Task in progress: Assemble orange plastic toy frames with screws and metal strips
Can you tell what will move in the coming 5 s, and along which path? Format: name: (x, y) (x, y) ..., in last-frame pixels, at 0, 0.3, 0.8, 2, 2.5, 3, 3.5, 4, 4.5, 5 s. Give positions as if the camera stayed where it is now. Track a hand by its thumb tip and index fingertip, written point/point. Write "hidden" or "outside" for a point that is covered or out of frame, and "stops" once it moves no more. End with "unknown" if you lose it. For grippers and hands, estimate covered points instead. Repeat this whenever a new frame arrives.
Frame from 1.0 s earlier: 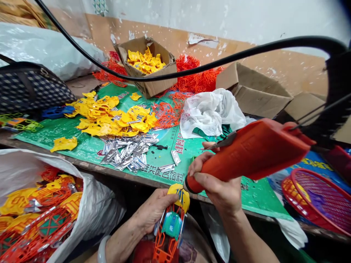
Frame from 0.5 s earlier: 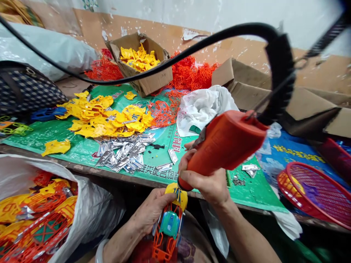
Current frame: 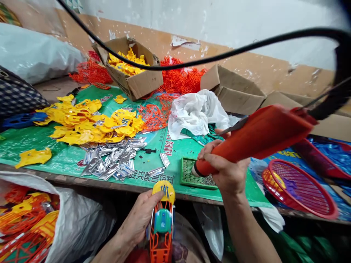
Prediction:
red electric screwdriver: (255, 137) (242, 143) (239, 144) (238, 166) (236, 168) (271, 159) (250, 151) (246, 153) (249, 149) (244, 157)
assembled orange toy car frame with yellow hood and teal roof: (163, 222) (167, 220) (166, 222) (165, 224) (166, 224) (169, 226) (172, 218) stops
left hand: (170, 190)/(172, 198) (170, 191)/(170, 199) (171, 195)/(171, 202) (169, 195)/(168, 203) (170, 195)/(169, 201) (171, 198)/(175, 202) (176, 193)/(176, 203) (172, 196)/(177, 202) (170, 200)/(173, 201) (170, 199)/(169, 206)
right hand: (204, 155)/(210, 152) (205, 155)/(210, 155) (204, 156)/(208, 156) (183, 184)/(190, 164) (180, 186)/(188, 164) (201, 174)/(210, 163) (210, 160)/(216, 158) (208, 161)/(215, 158) (209, 160)/(218, 158) (185, 181)/(194, 165)

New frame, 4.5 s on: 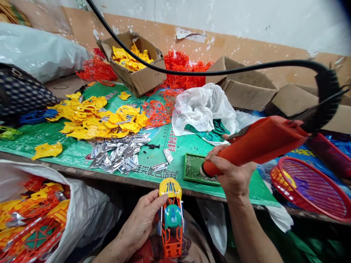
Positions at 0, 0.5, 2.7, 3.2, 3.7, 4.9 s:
red electric screwdriver: (255, 145) (240, 152) hidden hidden hidden (236, 57)
assembled orange toy car frame with yellow hood and teal roof: (173, 216) (173, 214) (60, 212) hidden hidden hidden
left hand: (172, 194)/(175, 196) (172, 193)/(171, 200) (63, 202)/(72, 189) unknown
right hand: (212, 155)/(221, 154) (186, 175)/(196, 160) unknown

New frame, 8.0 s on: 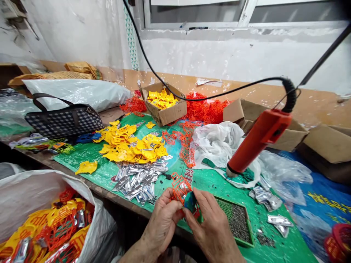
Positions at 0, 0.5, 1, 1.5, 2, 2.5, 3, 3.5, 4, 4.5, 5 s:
orange plastic lattice frame: (184, 195) (182, 195) (184, 197) (184, 198) (185, 200) (187, 201) (187, 201) (187, 202) (187, 202) (187, 203) (182, 210)
teal plastic roof piece: (190, 201) (195, 205) (190, 201) (189, 202) (191, 205) (199, 204) (193, 205) (193, 207) (193, 208) (192, 208) (186, 215)
left hand: (186, 203)/(184, 192) (183, 192)/(181, 191) (183, 195)/(184, 190) (183, 196)/(182, 187) (186, 199)/(183, 192) (185, 195)/(182, 190) (186, 197)/(188, 194) (186, 199)/(188, 195) (187, 199)/(190, 196) (185, 200)/(186, 194) (190, 215)/(187, 200)
right hand: (189, 206)/(188, 190) (195, 210)/(196, 196) (188, 206)/(189, 188) (188, 207)/(189, 190) (190, 210)/(191, 194) (196, 209)/(199, 196) (190, 210)/(194, 193) (192, 211)/(193, 196) (192, 214)/(192, 199) (192, 213)/(194, 201) (187, 222)/(189, 208)

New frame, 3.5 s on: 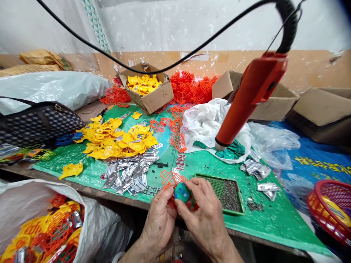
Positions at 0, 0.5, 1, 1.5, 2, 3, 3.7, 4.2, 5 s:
red electric screwdriver: (248, 99) (248, 99) (248, 99) (248, 99) (248, 99) (248, 99) (236, 124) (239, 146) (239, 150)
orange plastic lattice frame: (175, 188) (176, 189) (176, 189) (171, 198) (167, 212) hidden (183, 213) (185, 212) (185, 210)
teal plastic roof piece: (182, 192) (183, 194) (181, 194) (176, 202) (171, 216) hidden (184, 210) (187, 210) (187, 208)
left hand: (174, 186)/(177, 181) (175, 186)/(179, 182) (174, 187)/(175, 181) (179, 201)/(176, 186) (175, 216)/(175, 200) unknown
right hand: (181, 197)/(181, 182) (182, 199)/(180, 185) (182, 199)/(182, 187) (178, 208)/(178, 194) (175, 227)/(172, 213) (247, 176)/(253, 164) (208, 139)/(212, 135) (210, 156)/(214, 159) (208, 159)/(213, 162)

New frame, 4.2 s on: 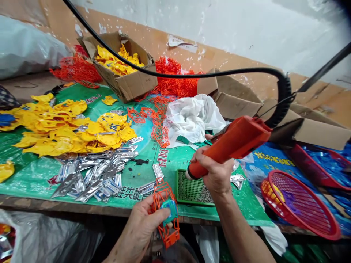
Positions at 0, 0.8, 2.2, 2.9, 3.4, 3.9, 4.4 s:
red electric screwdriver: (229, 145) (229, 149) hidden (252, 186) (271, 181) (296, 173) hidden
orange plastic lattice frame: (167, 213) (167, 212) (165, 211) (166, 212) (164, 210) (155, 203) (160, 208)
teal plastic roof piece: (169, 210) (169, 209) (168, 208) (169, 209) (166, 205) (147, 196) (151, 200)
left hand: (172, 209)/(172, 193) (173, 207)/(172, 196) (175, 207)/(174, 196) (174, 208)/(173, 197) (171, 202)/(169, 192) (145, 194)/(150, 184) (148, 198)/(157, 189)
right hand: (197, 153)/(201, 156) (195, 157)/(200, 160) (201, 199)/(217, 159) (205, 194)/(215, 154) (215, 185)/(231, 147) (219, 180)/(233, 141) (233, 195)/(240, 138)

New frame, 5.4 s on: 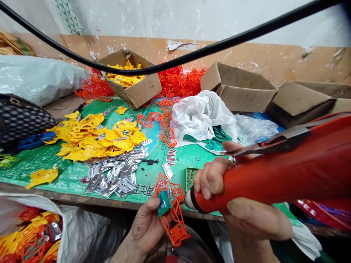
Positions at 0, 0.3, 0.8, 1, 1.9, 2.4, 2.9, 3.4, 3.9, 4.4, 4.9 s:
red electric screwdriver: (280, 172) (283, 175) (301, 166) (334, 164) (296, 151) (263, 158) (259, 159) (263, 157) (266, 178) (252, 181) (252, 183)
orange plastic lattice frame: (172, 209) (172, 209) (177, 201) (187, 197) (170, 194) (174, 207) (176, 213) stops
teal plastic roof piece: (164, 203) (165, 203) (171, 194) (182, 190) (170, 194) (176, 205) (177, 208) (181, 208) stops
left hand: (162, 201)/(161, 195) (163, 201)/(163, 194) (172, 191)/(171, 182) (183, 187)/(183, 177) (175, 193)/(171, 182) (179, 203)/(179, 190) (180, 205)/(180, 194) (186, 205)/(185, 194) (186, 207)/(185, 195) (184, 209)/(184, 200) (185, 209)/(184, 198)
right hand: (234, 206)/(231, 145) (232, 207)/(233, 146) (236, 198)/(239, 143) (250, 192)/(256, 139) (228, 168)/(234, 168) (213, 174)/(217, 171) (210, 174)/(216, 169) (213, 172)/(218, 168) (229, 191)/(240, 146) (219, 199)/(226, 152) (218, 199)/(225, 154)

